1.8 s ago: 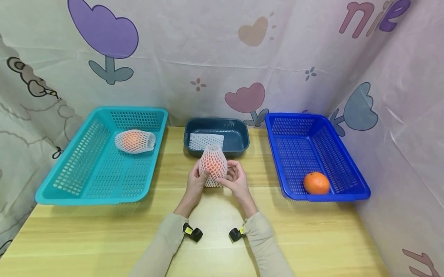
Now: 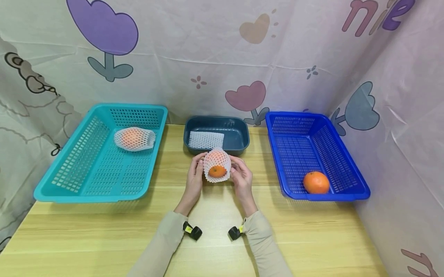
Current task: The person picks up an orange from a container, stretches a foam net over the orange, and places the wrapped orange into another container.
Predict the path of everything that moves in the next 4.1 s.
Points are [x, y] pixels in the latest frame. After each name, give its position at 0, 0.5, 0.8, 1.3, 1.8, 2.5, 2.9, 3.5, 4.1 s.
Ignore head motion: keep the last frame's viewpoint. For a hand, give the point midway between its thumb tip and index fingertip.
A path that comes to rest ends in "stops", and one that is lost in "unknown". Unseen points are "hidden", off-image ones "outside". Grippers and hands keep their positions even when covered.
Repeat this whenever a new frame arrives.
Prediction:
left hand: [199, 158] [199, 160] [200, 160] [204, 159] [207, 162] [206, 163] [209, 164] [210, 167] [210, 167]
right hand: [226, 163] [223, 162] [218, 166] [221, 164] stops

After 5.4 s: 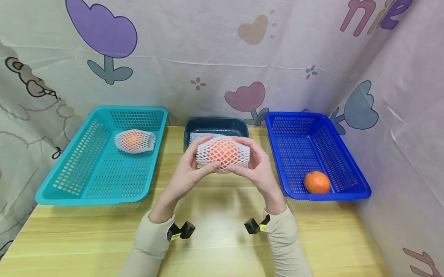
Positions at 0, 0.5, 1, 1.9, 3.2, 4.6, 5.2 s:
right hand: [227, 153] [227, 149] [227, 153] [227, 157] [225, 166] [230, 165] [233, 161]

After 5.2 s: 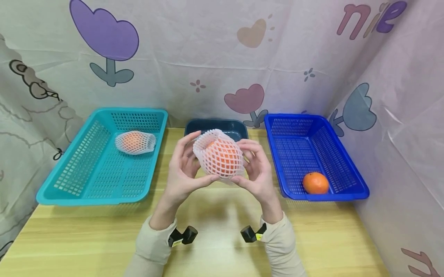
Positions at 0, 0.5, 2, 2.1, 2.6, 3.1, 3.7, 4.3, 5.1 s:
orange wrapped in white foam net: [220, 155] [221, 155] [229, 153] [229, 153] [226, 157] [221, 153] stops
left hand: [204, 154] [208, 158] [209, 155] [215, 159] [215, 161] [211, 157] [214, 160] stops
right hand: [232, 161] [232, 159] [242, 151] [241, 150] [236, 150] [235, 151] [233, 153] [229, 156] [230, 155]

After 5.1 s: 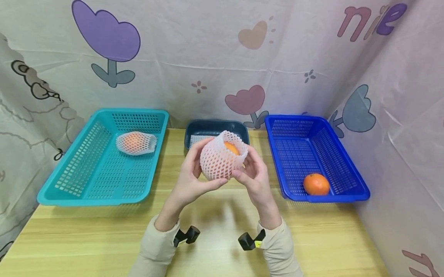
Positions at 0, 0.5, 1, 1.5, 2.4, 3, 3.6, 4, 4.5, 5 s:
orange wrapped in white foam net: [222, 157] [219, 169] [218, 168] [217, 167] [199, 164] [140, 158] [117, 161] [119, 166] [122, 163] [124, 162]
left hand: [216, 160] [216, 173] [209, 169] [205, 170] [187, 168] [124, 157] [102, 152] [110, 153] [107, 152] [105, 153]
right hand: [231, 156] [221, 163] [221, 165] [217, 165] [201, 162] [145, 154] [116, 150] [115, 153] [118, 155] [126, 147]

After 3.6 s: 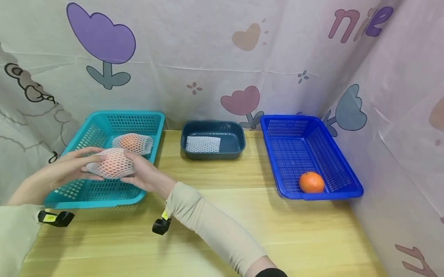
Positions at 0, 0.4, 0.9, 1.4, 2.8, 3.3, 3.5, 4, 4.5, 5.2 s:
orange: [312, 183] [312, 183] [312, 183] [312, 183] [312, 183] [312, 183] [312, 183] [307, 181] [317, 169] [293, 154]
left hand: [99, 154] [106, 155] [104, 154] [101, 155] [265, 160] [310, 163] unknown
right hand: [113, 151] [111, 155] [115, 156] [122, 148] [281, 144] [314, 164] [311, 172] [306, 181] [313, 168] [293, 154]

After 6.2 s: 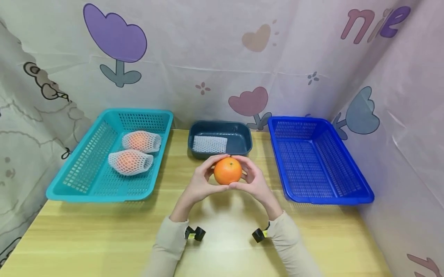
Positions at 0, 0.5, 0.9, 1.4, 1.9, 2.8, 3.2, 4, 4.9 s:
orange: [228, 172] [221, 176] [220, 179] stops
white foam net: [210, 144] [210, 144] [210, 144] [210, 144] [210, 144] [208, 144] [208, 145] [213, 132] [227, 132]
left hand: [226, 173] [217, 177] [215, 181] stops
right hand: [228, 171] [220, 176] [219, 179] [218, 180] [223, 163] [210, 148] [213, 149] [217, 133] [228, 153]

